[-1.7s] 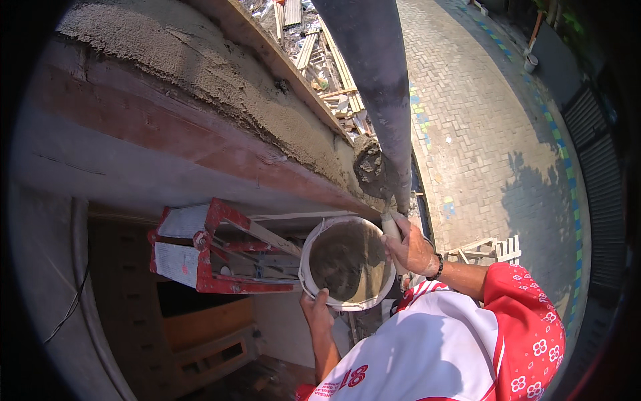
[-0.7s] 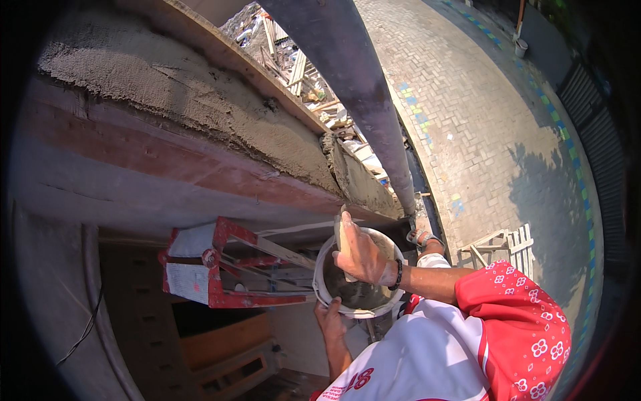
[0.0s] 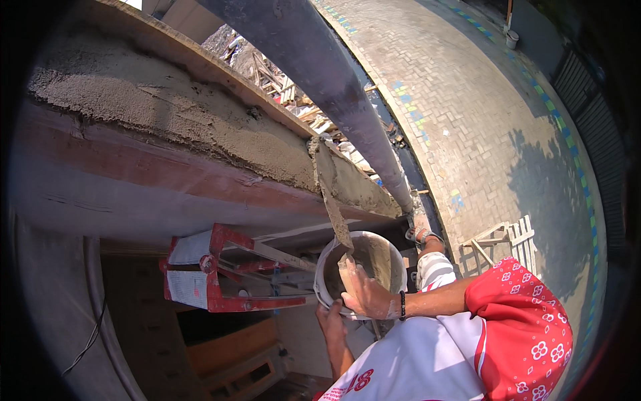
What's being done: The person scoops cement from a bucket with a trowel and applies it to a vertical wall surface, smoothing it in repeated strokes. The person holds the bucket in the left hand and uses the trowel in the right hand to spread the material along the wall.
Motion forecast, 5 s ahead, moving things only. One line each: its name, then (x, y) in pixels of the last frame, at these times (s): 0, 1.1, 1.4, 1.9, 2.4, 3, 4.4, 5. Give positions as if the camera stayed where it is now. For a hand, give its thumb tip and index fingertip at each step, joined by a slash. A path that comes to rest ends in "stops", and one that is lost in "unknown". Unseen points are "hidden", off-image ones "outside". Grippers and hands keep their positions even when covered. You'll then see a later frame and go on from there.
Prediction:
wooden-handled metal trowel: (338, 221) (356, 198) (370, 223) (336, 191) (351, 216) (349, 195) (347, 200) (349, 204)
left hand: (339, 301)/(334, 289) (338, 302)/(334, 295) (338, 300)/(334, 292) (339, 305)/(335, 297) (340, 304)/(338, 299) (339, 305)/(336, 298) (342, 311)/(339, 304) (342, 307)/(335, 298)
right hand: (347, 298)/(352, 259) (368, 203)/(375, 216) (384, 231)/(386, 245) (349, 195)/(357, 216) (378, 228)/(383, 242) (362, 192)/(370, 208) (357, 208)/(363, 226) (364, 218)/(370, 233)

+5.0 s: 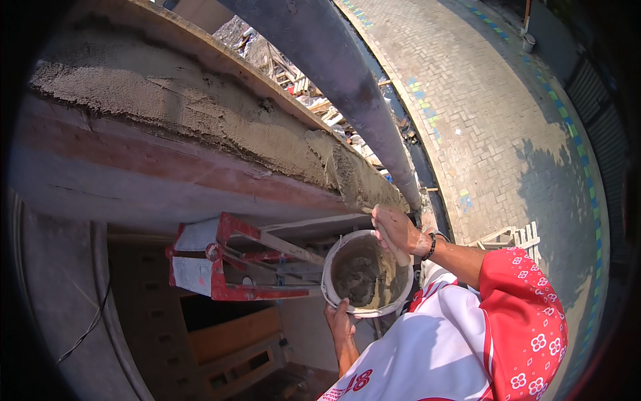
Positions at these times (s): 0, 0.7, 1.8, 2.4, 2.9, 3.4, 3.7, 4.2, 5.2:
wooden-handled metal trowel: (361, 197) (359, 201) (364, 226) (344, 180) (358, 209) (371, 203) (384, 241) (399, 234) (369, 265)
left hand: (346, 300)/(340, 291) (347, 306)/(343, 297) (345, 303)/(345, 297) (347, 302)/(343, 293) (346, 301)/(342, 293) (348, 301)/(345, 293) (346, 298)/(343, 291) (344, 300)/(336, 287) (344, 280)/(335, 267)
right hand: (375, 213)/(380, 228) (369, 208)/(378, 213) (383, 225)/(388, 248) (358, 182)/(365, 201) (381, 217)/(389, 233) (378, 209)/(381, 221) (391, 246)/(393, 257) (432, 255)/(426, 245) (393, 262)/(388, 260)

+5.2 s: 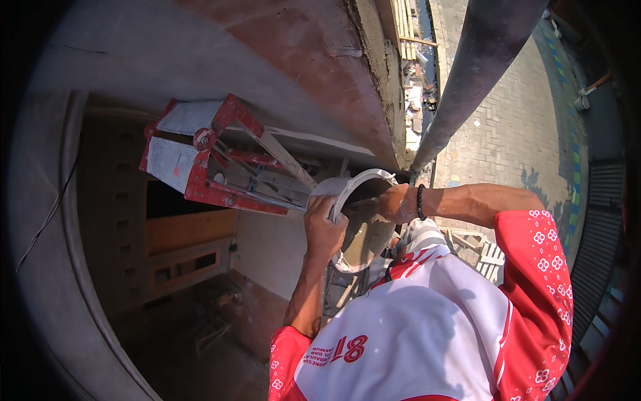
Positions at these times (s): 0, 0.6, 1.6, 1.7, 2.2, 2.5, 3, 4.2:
white plastic cement bucket: (359, 221) (357, 221) (336, 204) (338, 205) (342, 212) (337, 215) (340, 210) (346, 216)
wooden-handled metal trowel: (367, 209) (368, 243) (417, 185) (429, 163) (406, 99) (393, 94) (381, 97) (411, 131)
left hand: (341, 217)/(338, 199) (325, 220)/(323, 201) (289, 218)/(285, 209) (292, 219)/(288, 208) (297, 225)/(292, 213) (296, 226)/(290, 215) (299, 216)/(294, 205) (303, 223)/(299, 212)
right hand: (393, 216)/(387, 211) (393, 257)/(387, 252) (443, 250)/(428, 230) (435, 228)/(421, 198) (382, 146)/(393, 121) (372, 145)/(393, 112) (352, 173)/(379, 127) (421, 162)/(406, 161)

